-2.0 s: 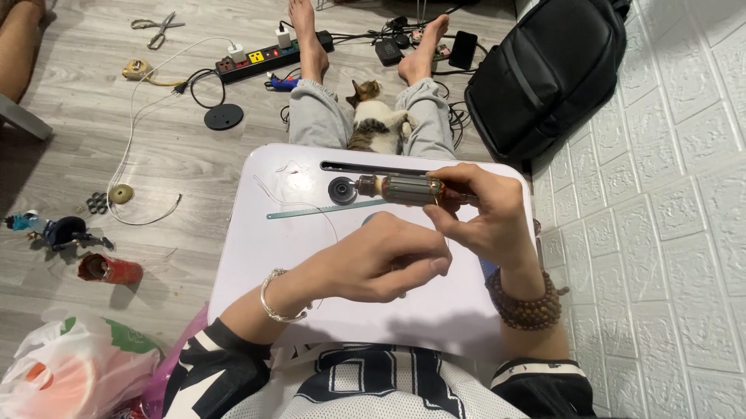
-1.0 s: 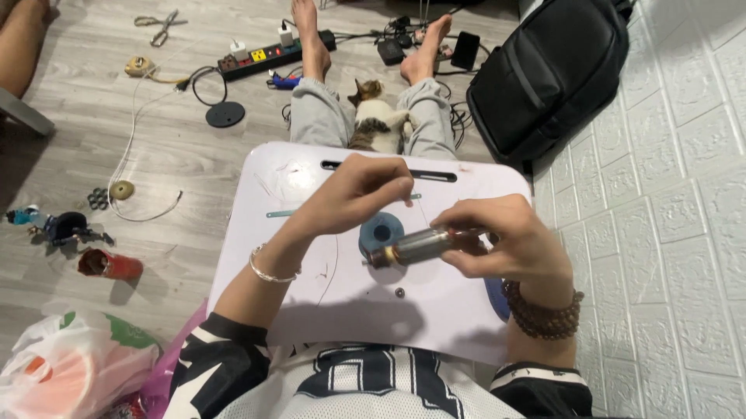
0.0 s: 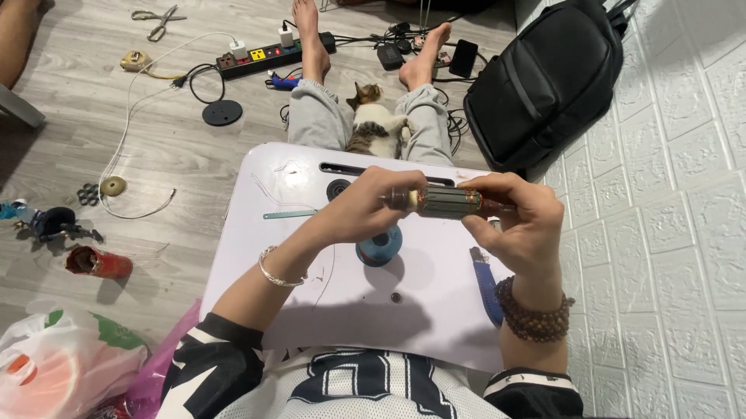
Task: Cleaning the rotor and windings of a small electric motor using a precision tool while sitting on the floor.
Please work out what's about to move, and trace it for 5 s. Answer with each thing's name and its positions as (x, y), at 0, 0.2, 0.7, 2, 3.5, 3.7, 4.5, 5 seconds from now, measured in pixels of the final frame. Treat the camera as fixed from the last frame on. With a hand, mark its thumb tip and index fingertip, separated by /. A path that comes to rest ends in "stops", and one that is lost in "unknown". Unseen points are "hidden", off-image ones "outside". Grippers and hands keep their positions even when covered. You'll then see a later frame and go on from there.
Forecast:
small motor rotor with copper windings: (446, 203) (451, 192) (437, 175) (450, 182) (447, 195) (447, 193) (465, 223) (448, 206)
left hand: (422, 198)/(425, 211) (427, 207)/(417, 224) (420, 217)/(423, 234) (425, 198)/(427, 206) (420, 194)/(420, 201) (422, 201)/(425, 207) (432, 215)/(433, 223) (422, 195)/(423, 193)
right hand: (461, 216)/(468, 188) (462, 210)/(476, 180) (440, 188)/(460, 162) (458, 195)/(468, 169) (462, 204)/(464, 182) (461, 202)/(464, 180) (483, 231)/(482, 205) (459, 215)/(465, 190)

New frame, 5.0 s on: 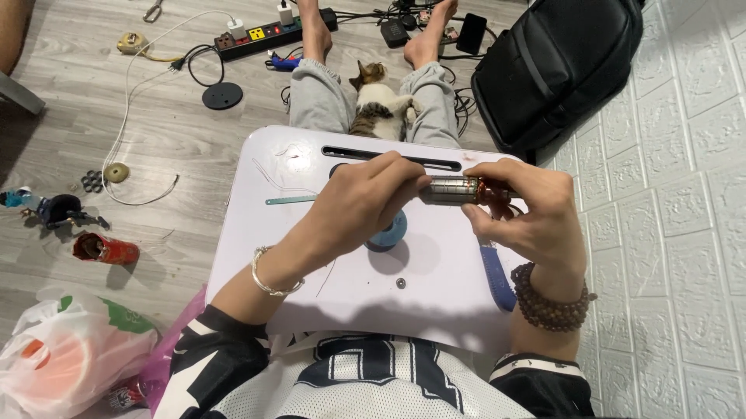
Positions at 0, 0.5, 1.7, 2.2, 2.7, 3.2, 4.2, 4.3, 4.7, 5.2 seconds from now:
small motor rotor with copper windings: (449, 190) (453, 161) (439, 186) (439, 187) (438, 188) (433, 188) (441, 174) (441, 175) (443, 178) (440, 184)
left hand: (421, 179)/(423, 177) (423, 187)/(428, 187) (398, 189)/(413, 145) (405, 205)/(417, 171) (412, 205)/(418, 167) (408, 221)/(418, 143) (408, 192)/(427, 156) (410, 197)/(429, 156) (411, 191)/(431, 164) (421, 208)/(433, 183)
right hand: (461, 199)/(466, 173) (464, 178)/(475, 150) (454, 204)/(461, 171) (452, 206)/(462, 173) (449, 206)/(459, 173) (445, 203)/(456, 171) (441, 186)/(460, 157) (440, 185)/(459, 157) (444, 190)/(463, 162) (448, 206)/(459, 166)

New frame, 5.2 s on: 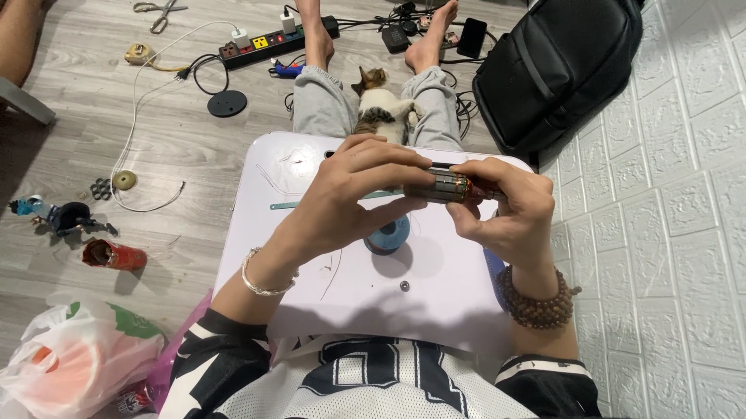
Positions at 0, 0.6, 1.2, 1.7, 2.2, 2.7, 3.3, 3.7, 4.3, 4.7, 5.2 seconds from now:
left hand: (420, 209)/(431, 184) (416, 211)/(424, 168) (425, 208)/(405, 162) (418, 207)/(416, 167) (413, 216)/(427, 172) (415, 219)/(405, 170) (413, 215)/(415, 175) (411, 212)/(413, 172) (405, 204)/(389, 187) (402, 187)/(402, 177) (390, 173)/(403, 154)
right hand: (447, 207)/(457, 167) (448, 211)/(457, 171) (445, 211)/(455, 172) (449, 210)/(459, 168) (446, 214)/(455, 173) (444, 213)/(452, 174) (443, 204)/(455, 174) (443, 205)/(455, 175) (451, 195)/(468, 165) (454, 194)/(474, 162) (443, 191)/(467, 159)

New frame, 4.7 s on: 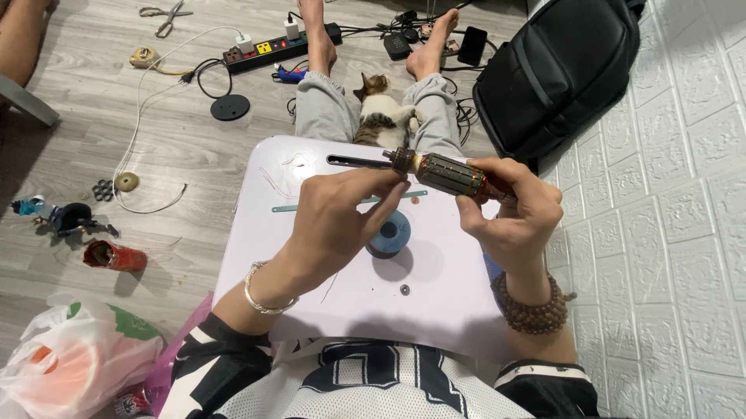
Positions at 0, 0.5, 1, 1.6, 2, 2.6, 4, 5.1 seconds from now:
small motor rotor with copper windings: (449, 176) (443, 175) (436, 178) (431, 181) (428, 184) (429, 193) (446, 179) (437, 178)
left hand: (404, 187)/(403, 177) (391, 174)/(405, 155) (403, 195)/(424, 158) (415, 202)/(429, 162) (410, 189)/(425, 170) (415, 206)/(406, 163) (422, 194)/(427, 143) (410, 180)/(433, 149)
right hand: (455, 194)/(475, 163) (444, 192)/(468, 160) (432, 193)/(458, 162) (426, 197)/(453, 166) (425, 199)/(449, 167) (432, 208)/(450, 175) (468, 191)/(452, 166) (467, 182)/(430, 177)

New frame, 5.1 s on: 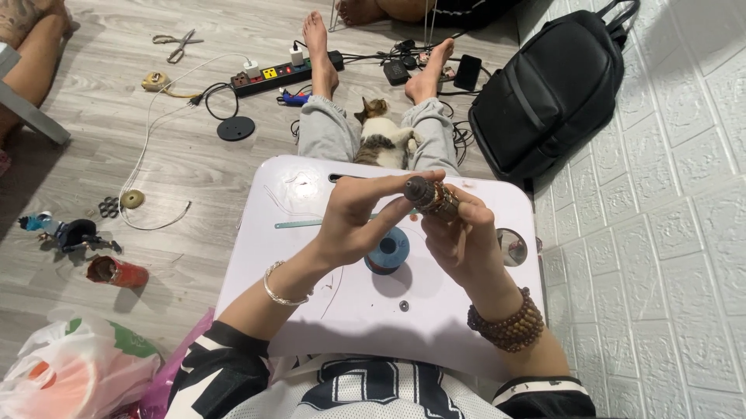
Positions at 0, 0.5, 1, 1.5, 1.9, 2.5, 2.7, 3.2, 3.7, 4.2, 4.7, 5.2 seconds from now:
small motor rotor with copper windings: (436, 199) (436, 196) (437, 194) (437, 194) (440, 195) (438, 201) (452, 192) (444, 185) (441, 190) (443, 193) (450, 195) (441, 214)
left hand: (411, 201)/(432, 172) (419, 209)/(435, 168) (418, 208)/(431, 171) (421, 206)/(433, 172) (424, 211)/(424, 151) (430, 222)/(418, 151) (420, 225)/(400, 203) (395, 188)/(405, 165) (395, 194)/(418, 173) (388, 199)/(417, 180) (394, 202)/(431, 187) (421, 221)/(430, 206)
right hand: (464, 203)/(429, 198) (463, 200)/(432, 193) (463, 199)/(430, 191) (464, 201)/(431, 197) (468, 201)/(438, 190) (444, 217)/(457, 188) (453, 206)/(476, 181) (440, 200)/(471, 179) (438, 201)/(465, 180) (442, 203)/(466, 185) (447, 205)/(474, 186) (440, 230)/(466, 202)

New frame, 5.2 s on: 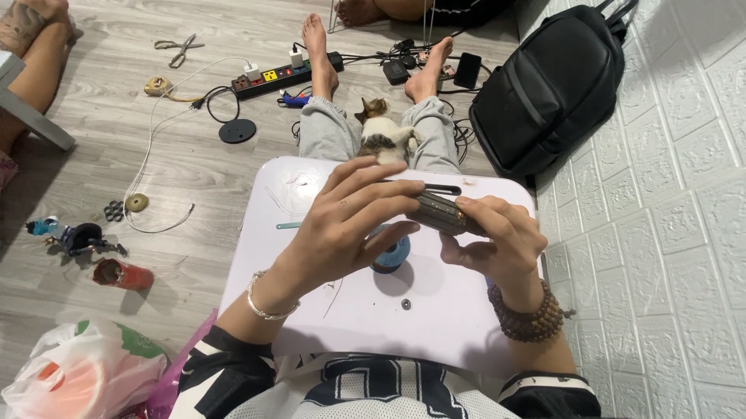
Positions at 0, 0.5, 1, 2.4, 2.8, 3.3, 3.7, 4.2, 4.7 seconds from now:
small motor rotor with copper windings: (437, 213) (444, 223) (446, 228) (440, 213) (436, 223) (434, 223) (431, 222) (445, 223) (453, 220)
left hand: (417, 220)/(425, 205) (403, 233)/(426, 217) (412, 232)/(429, 224) (395, 219)/(386, 233) (394, 228)/(384, 240) (395, 219)/(397, 227) (401, 217)/(406, 195) (396, 238)/(409, 195) (417, 235)/(415, 196)
right hand: (437, 228)/(462, 200) (445, 240)/(465, 204) (453, 244)/(468, 211) (440, 235)/(471, 199) (437, 240)/(463, 207) (438, 237)/(461, 209) (433, 231)/(454, 209) (441, 251)/(470, 207) (453, 229)/(463, 205)

